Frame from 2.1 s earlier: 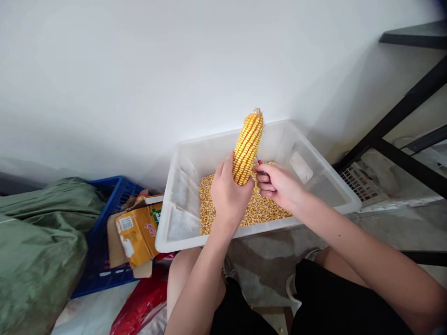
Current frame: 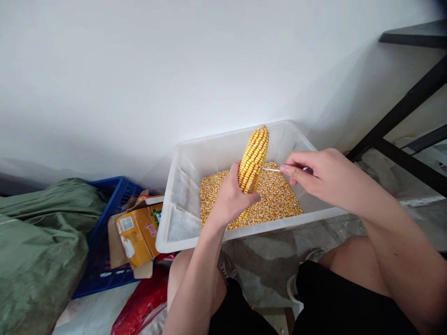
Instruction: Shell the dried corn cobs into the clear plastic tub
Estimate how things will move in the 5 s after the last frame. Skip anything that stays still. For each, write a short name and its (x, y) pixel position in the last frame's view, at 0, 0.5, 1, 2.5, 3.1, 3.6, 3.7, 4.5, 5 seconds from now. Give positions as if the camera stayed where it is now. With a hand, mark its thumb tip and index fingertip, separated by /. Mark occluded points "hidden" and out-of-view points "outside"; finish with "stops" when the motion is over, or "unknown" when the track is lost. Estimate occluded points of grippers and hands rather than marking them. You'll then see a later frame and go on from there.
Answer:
dried yellow corn cob: (251, 169) (251, 172) (252, 174) (243, 172) (257, 179) (248, 170) (248, 170) (240, 169) (246, 171)
red-handled screwdriver: (286, 170) (286, 171) (286, 172) (266, 177) (290, 178) (280, 160) (270, 162) (271, 166) (277, 173)
left hand: (257, 195)/(252, 169) (256, 197)/(252, 172) (257, 198)/(253, 175) (253, 192)/(245, 176) (259, 207)/(262, 174) (257, 191)/(251, 172) (257, 191)/(251, 173) (251, 187)/(240, 170) (251, 190)/(245, 170)
right hand: (284, 169)/(292, 181) (281, 171)/(293, 183) (280, 173)/(293, 183) (269, 182)/(270, 187) (287, 183)/(301, 189) (268, 174)/(272, 169) (259, 177)/(263, 170) (267, 169)/(271, 180) (271, 178)/(285, 188)

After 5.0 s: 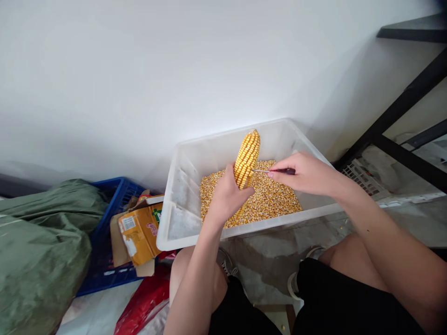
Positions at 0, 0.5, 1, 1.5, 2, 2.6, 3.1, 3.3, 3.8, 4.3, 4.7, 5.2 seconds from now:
dried yellow corn cob: (244, 169) (247, 172) (252, 173) (241, 172) (245, 173) (241, 164) (238, 161) (230, 165) (232, 167) (235, 166) (239, 168) (241, 169)
red-handled screwdriver: (275, 171) (271, 180) (273, 180) (257, 183) (274, 175) (255, 172) (252, 167) (249, 168) (256, 174) (259, 176) (260, 178) (263, 181)
left hand: (250, 188)/(243, 169) (254, 191)/(245, 174) (251, 195)/(250, 175) (241, 191)/(237, 174) (247, 192)/(242, 176) (250, 179)/(237, 165) (244, 171)/(232, 161) (243, 176)/(228, 166) (245, 180)/(232, 168) (249, 174)/(234, 168) (249, 176)/(238, 170) (253, 179)/(240, 173)
right hand: (269, 176)/(283, 186) (267, 183)/(287, 196) (270, 186)/(277, 191) (260, 186)/(262, 196) (270, 184)/(279, 187) (251, 174)/(261, 183) (248, 170)/(248, 176) (243, 171)/(247, 175) (256, 174)/(260, 186) (257, 175)/(265, 190) (260, 179)/(256, 188) (261, 182)/(267, 194)

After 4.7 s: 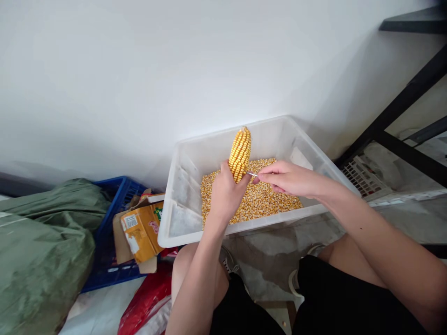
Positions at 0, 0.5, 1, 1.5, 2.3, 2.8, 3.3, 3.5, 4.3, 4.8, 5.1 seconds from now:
dried yellow corn cob: (238, 166) (241, 167) (240, 167) (241, 170) (238, 170) (240, 171) (242, 170) (247, 172) (246, 175) (243, 171) (242, 170)
red-handled screwdriver: (259, 176) (262, 178) (263, 177) (274, 163) (272, 160) (269, 169) (270, 171) (273, 174) (267, 176) (276, 165) (275, 168)
left hand: (248, 174)/(237, 167) (252, 176)/(239, 170) (253, 178)/(240, 172) (254, 184)/(240, 173) (253, 178)/(242, 171) (257, 181)/(245, 171) (256, 183)/(246, 172) (257, 189)/(247, 176) (259, 192)/(247, 176) (254, 174)/(244, 177) (253, 183)/(241, 174)
right hand: (259, 176)/(255, 186) (260, 179)/(267, 191) (262, 178)/(259, 190) (262, 179)/(268, 180) (270, 163)/(272, 170) (266, 171)/(282, 183) (267, 173)/(283, 185) (271, 178)/(292, 187) (264, 177)/(281, 186) (276, 166)/(281, 177) (273, 169)/(279, 180)

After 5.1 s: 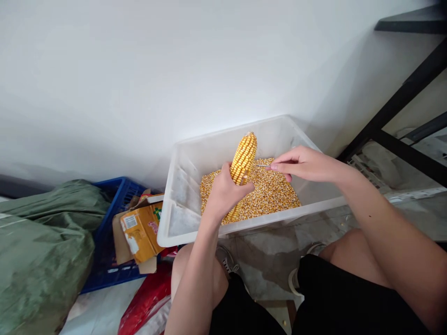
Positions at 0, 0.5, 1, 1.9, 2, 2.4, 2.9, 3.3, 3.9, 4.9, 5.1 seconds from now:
dried yellow corn cob: (240, 169) (242, 171) (242, 171) (245, 175) (248, 176) (241, 172) (250, 178) (241, 168) (239, 162) (236, 166) (236, 166)
red-handled screwdriver: (273, 167) (272, 168) (269, 173) (270, 176) (272, 177) (263, 178) (271, 182) (266, 163) (258, 162) (265, 167) (263, 167)
left hand: (251, 182)/(240, 173) (259, 184)/(240, 171) (245, 189)/(240, 172) (246, 195)/(243, 177) (248, 198)/(246, 179) (244, 191)/(239, 174) (248, 201)/(249, 180) (250, 185)/(239, 169) (249, 178)/(236, 165) (244, 182)/(234, 169) (244, 182)/(235, 169)
right hand: (271, 168)/(277, 178) (269, 173)/(270, 178) (267, 175)/(281, 187) (269, 180)/(290, 185) (271, 181)/(291, 185) (265, 180)/(276, 194) (271, 180)/(279, 181) (254, 173)/(258, 170) (248, 168)/(254, 171) (261, 170)/(267, 178) (260, 170)/(273, 183)

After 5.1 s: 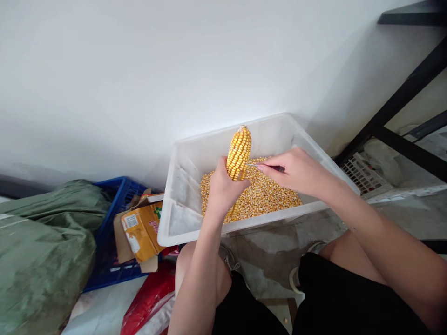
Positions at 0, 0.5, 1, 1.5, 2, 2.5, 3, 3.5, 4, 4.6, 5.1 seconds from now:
dried yellow corn cob: (236, 165) (241, 167) (246, 168) (231, 166) (239, 166) (236, 168) (236, 168) (232, 165) (234, 161) (232, 162) (227, 165)
red-handled screwdriver: (264, 166) (262, 171) (267, 172) (263, 167) (251, 167) (269, 156) (265, 162) (258, 161) (262, 158) (265, 152) (259, 185)
left hand: (245, 181)/(235, 168) (247, 186)/(239, 172) (248, 189)/(244, 173) (239, 181)/(228, 170) (246, 181)/(236, 170) (245, 182)/(236, 172) (245, 183)/(238, 172) (241, 178)/(234, 168) (241, 178)/(235, 167) (246, 167)/(236, 158) (231, 155)/(229, 145)
right hand: (261, 169)/(274, 181) (260, 173)/(276, 185) (263, 176)/(285, 184) (254, 173)/(269, 178) (248, 172)/(257, 178) (263, 161)/(272, 169) (264, 168)/(256, 165) (255, 163)/(247, 164) (258, 162)/(252, 162) (262, 156)/(255, 157) (256, 188)/(242, 188)

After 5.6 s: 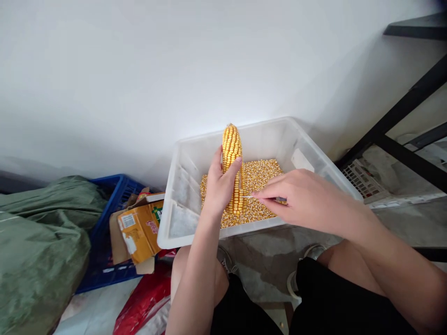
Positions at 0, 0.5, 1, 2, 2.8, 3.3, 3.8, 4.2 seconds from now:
dried yellow corn cob: (233, 166) (236, 164) (235, 166) (234, 165) (231, 167) (224, 169) (225, 168) (220, 167)
red-handled screwdriver: (265, 197) (270, 197) (269, 196) (253, 202) (248, 201) (244, 199) (242, 195) (262, 186)
left hand: (242, 159)/(231, 143) (246, 160)/(232, 140) (246, 161)/(232, 143) (246, 163)/(230, 142) (240, 160)/(225, 146) (234, 162)/(219, 149) (233, 159)/(221, 151) (230, 160)/(211, 149)
right hand: (264, 201)/(261, 211) (268, 200)/(262, 207) (267, 199)/(261, 207) (264, 203)/(272, 218) (262, 209)/(256, 212) (255, 206)/(248, 207) (253, 205)/(246, 202) (260, 191)/(255, 190)

